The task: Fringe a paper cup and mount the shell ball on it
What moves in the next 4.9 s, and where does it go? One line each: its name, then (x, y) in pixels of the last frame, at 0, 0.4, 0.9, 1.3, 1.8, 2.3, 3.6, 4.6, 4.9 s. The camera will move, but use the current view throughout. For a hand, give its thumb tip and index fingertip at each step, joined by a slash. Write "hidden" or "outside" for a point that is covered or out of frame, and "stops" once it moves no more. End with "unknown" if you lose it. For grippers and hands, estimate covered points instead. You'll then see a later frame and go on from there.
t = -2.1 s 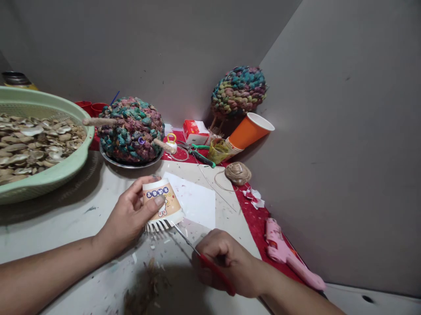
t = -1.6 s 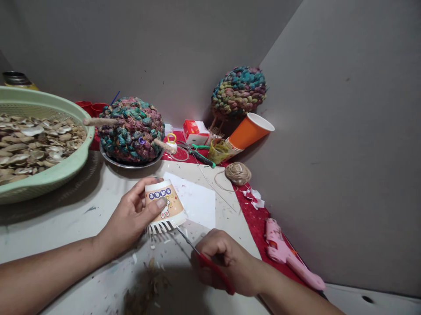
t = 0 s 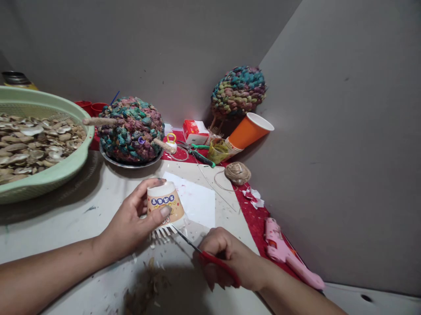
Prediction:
printed paper cup with fringed rim: (165, 208) (165, 208) (163, 207) (161, 204) stops
left hand: (171, 206)/(163, 187) (170, 211)/(164, 188) (169, 207)/(162, 185) (165, 200)/(160, 182) stops
right hand: (195, 278)/(214, 287) (194, 283)/(218, 290) (198, 287)/(221, 283) (194, 291)/(222, 280) (194, 290)/(221, 278) (194, 284)/(215, 282) (195, 282)/(213, 282) (193, 284)/(214, 280) (193, 288)/(215, 281)

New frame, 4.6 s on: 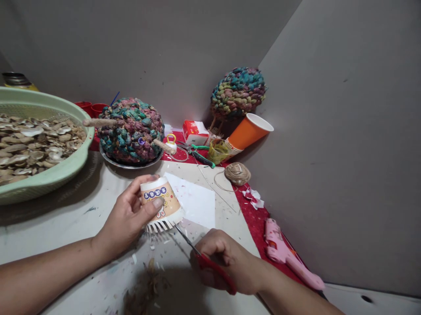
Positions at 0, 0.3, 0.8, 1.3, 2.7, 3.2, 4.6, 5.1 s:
printed paper cup with fringed rim: (160, 204) (160, 204) (160, 204) (162, 204) (162, 206) (161, 206) (167, 209) (167, 210)
left hand: (165, 198)/(158, 182) (165, 197)/(158, 182) (164, 200)/(158, 182) (165, 199)/(157, 182) (168, 205)/(160, 183) (166, 203)/(159, 182) (169, 224)/(163, 177) (168, 227)/(165, 178)
right hand: (193, 285)/(214, 281) (193, 289)/(215, 282) (193, 284)/(216, 282) (198, 288)/(216, 284) (196, 280)/(215, 287) (198, 290)/(214, 288) (210, 274)/(219, 289) (214, 270)/(228, 279)

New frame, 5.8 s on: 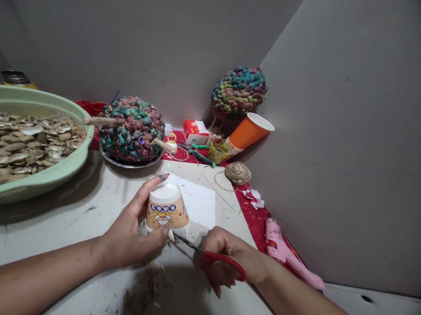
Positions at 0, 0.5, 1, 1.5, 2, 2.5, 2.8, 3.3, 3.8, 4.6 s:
red-handled scissors: (205, 255) (203, 257) (202, 264) (197, 250) (191, 250) (192, 249) (192, 249) (191, 247) (197, 256) (205, 261)
left hand: (168, 227)/(164, 179) (170, 215)/(164, 179) (169, 214)/(163, 180) (170, 213)/(164, 180) (169, 213)/(165, 181) (169, 209)/(164, 181) (168, 210)/(164, 181) (170, 213)/(165, 184) (168, 209)/(161, 178) (166, 214)/(161, 179)
right hand: (210, 276)/(221, 284) (200, 292)/(219, 287) (199, 299)/(227, 278) (204, 258)/(215, 265) (199, 253)/(204, 257) (201, 254)/(206, 258) (202, 254)/(205, 257) (200, 252)/(203, 254) (209, 275)/(220, 273) (204, 293)/(228, 282)

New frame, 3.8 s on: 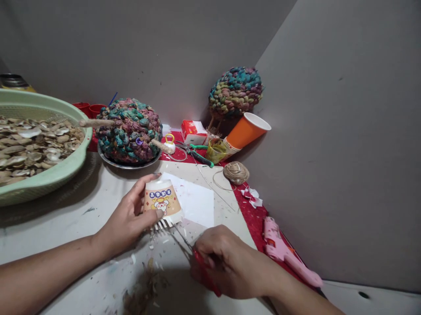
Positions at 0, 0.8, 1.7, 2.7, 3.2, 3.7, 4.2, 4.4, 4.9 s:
printed paper cup with fringed rim: (162, 203) (163, 206) (164, 208) (165, 212) (165, 212) (164, 214) (160, 206) stops
red-handled scissors: (196, 255) (204, 261) (205, 258) (206, 253) (206, 255) (207, 259) (204, 268) (204, 265) (216, 264)
left hand: (166, 209)/(160, 178) (164, 214)/(160, 180) (164, 220)/(163, 182) (168, 225)/(165, 186) (170, 224)/(165, 186) (171, 223)/(164, 187) (164, 204)/(161, 179) (163, 201)/(158, 177) (164, 204)/(158, 178)
right hand: (208, 274)/(219, 272) (203, 292)/(226, 280) (201, 289)/(219, 288) (211, 269)/(225, 281) (215, 271)/(228, 283) (224, 278)/(226, 288) (206, 298)/(226, 291) (201, 299)/(224, 291) (231, 281)/(231, 300)

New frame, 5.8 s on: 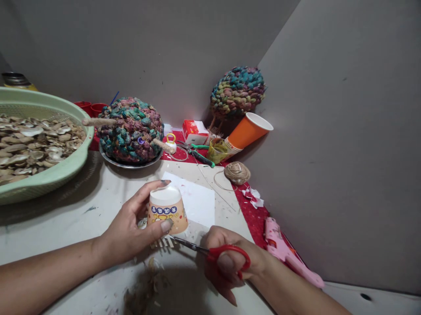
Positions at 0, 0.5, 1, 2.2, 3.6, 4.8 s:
printed paper cup with fringed rim: (167, 213) (167, 216) (160, 203) (160, 203) (164, 205) (164, 207)
red-handled scissors: (210, 253) (208, 255) (208, 271) (199, 257) (202, 254) (196, 264)
left hand: (171, 219)/(165, 187) (170, 225)/(167, 189) (162, 198)/(159, 178) (164, 199)/(158, 179) (167, 202)/(161, 184) (170, 210)/(164, 185)
right hand: (221, 263)/(232, 282) (219, 268)/(230, 278) outside/(223, 300) (198, 284)/(217, 283) (192, 281)/(221, 279) (193, 286)/(216, 280)

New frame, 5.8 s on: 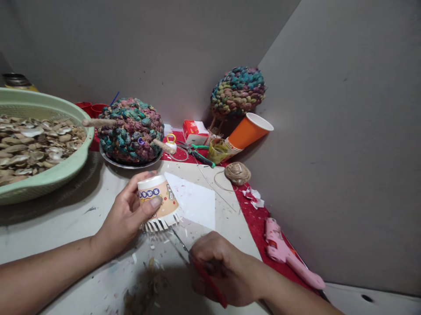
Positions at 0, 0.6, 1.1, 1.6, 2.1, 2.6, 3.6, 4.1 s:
printed paper cup with fringed rim: (159, 202) (159, 203) (160, 204) (163, 207) (162, 207) (164, 209) (165, 213) (165, 215)
red-handled scissors: (197, 264) (198, 264) (199, 264) (200, 265) (202, 263) (205, 260) (210, 261) (210, 261)
left hand: (161, 196)/(155, 177) (164, 197)/(156, 178) (167, 198)/(159, 182) (169, 203)/(161, 184) (169, 206)/(163, 185) (170, 212)/(163, 186) (170, 218)/(164, 187) (168, 225)/(163, 189)
right hand: (196, 289)/(218, 283) (194, 286)/(220, 281) (194, 287)/(224, 278) (194, 291)/(224, 281) (195, 291)/(223, 284) (200, 292)/(221, 292) (225, 284)/(223, 294) (230, 284)/(228, 289)

